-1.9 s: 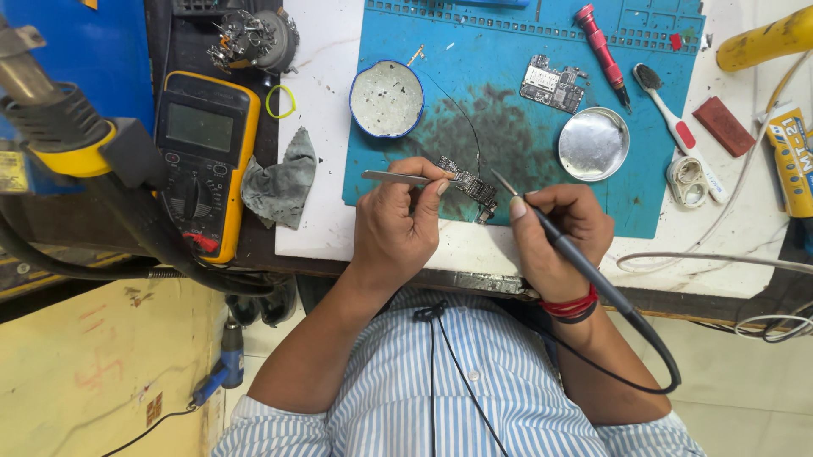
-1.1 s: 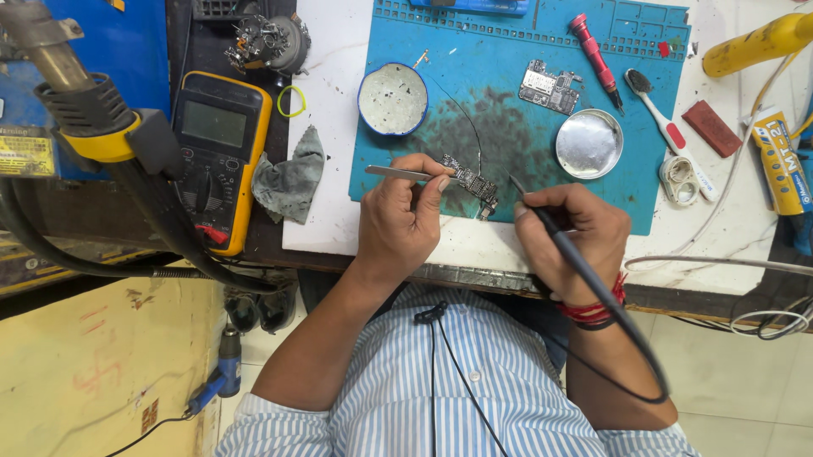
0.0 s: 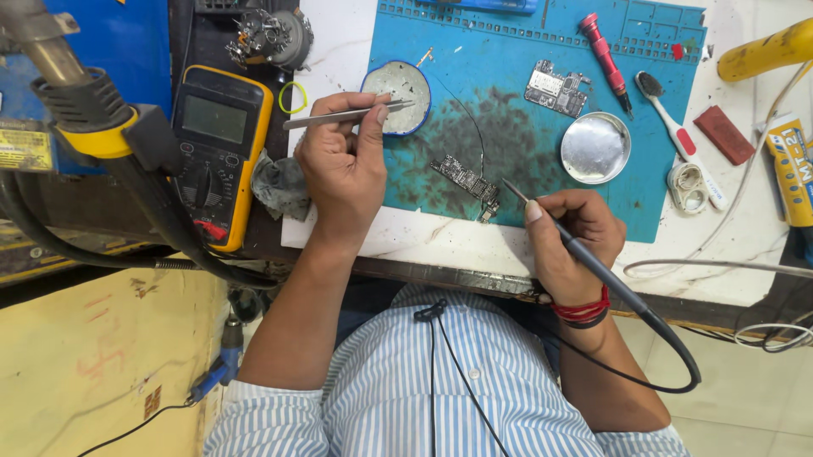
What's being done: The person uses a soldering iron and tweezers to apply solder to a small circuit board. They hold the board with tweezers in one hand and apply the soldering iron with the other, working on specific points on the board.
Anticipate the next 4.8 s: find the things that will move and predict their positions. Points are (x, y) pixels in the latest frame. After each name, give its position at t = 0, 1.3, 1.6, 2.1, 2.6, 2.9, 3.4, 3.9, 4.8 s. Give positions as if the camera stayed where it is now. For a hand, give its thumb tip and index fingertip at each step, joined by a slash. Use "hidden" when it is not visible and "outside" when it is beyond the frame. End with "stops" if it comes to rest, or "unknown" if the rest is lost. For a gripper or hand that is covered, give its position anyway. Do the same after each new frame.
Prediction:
metal tweezers: (346, 116) (340, 120) (339, 124) (410, 171) (420, 175) stops
soldering iron: (582, 254) (577, 253) (578, 253) (562, 252) (555, 255) (555, 256) (555, 255) (555, 254) (562, 246)
left hand: (380, 107)/(369, 98) (383, 116)/(371, 114) (381, 122)/(371, 119) (442, 171)/(435, 168) (454, 179)/(447, 171) stops
right hand: (537, 205)/(546, 203) (532, 204)/(541, 202) (531, 205)/(541, 203) (510, 214)/(523, 203) (504, 216)/(519, 210) (503, 214)/(516, 211) (503, 214)/(516, 211) (503, 215)/(516, 211) (520, 206)/(528, 193)

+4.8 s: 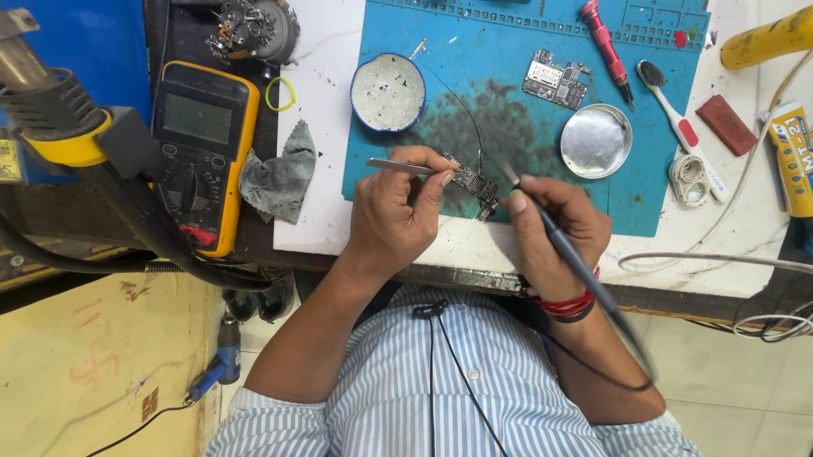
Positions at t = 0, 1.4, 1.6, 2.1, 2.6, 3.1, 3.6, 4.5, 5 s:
soldering iron: (561, 241) (501, 225) (521, 231) (568, 251) stops
narrow dark circuit board: (473, 182) (469, 165) (465, 181) stops
right hand: (518, 201)/(526, 188) (471, 208)/(489, 166) (496, 205)/(519, 162) (514, 204)/(525, 199) (505, 210)/(517, 208) stops

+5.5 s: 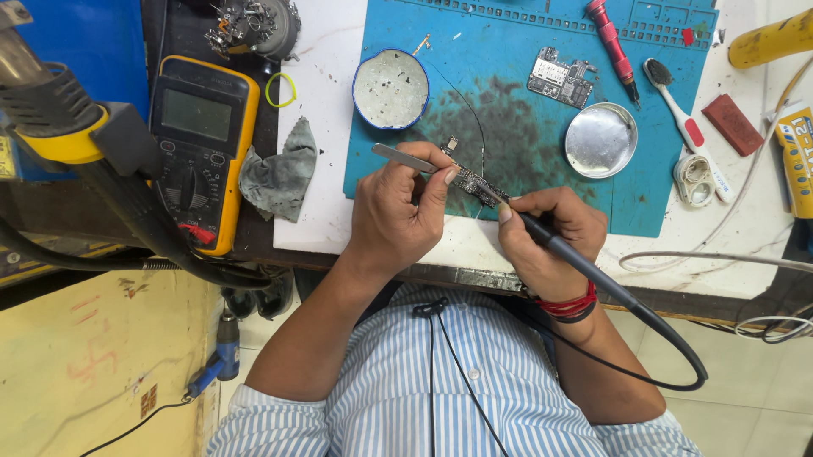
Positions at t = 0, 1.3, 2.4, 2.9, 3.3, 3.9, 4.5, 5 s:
right hand: (507, 208)/(519, 207) (513, 204)/(531, 189) (512, 208)/(520, 206) stops

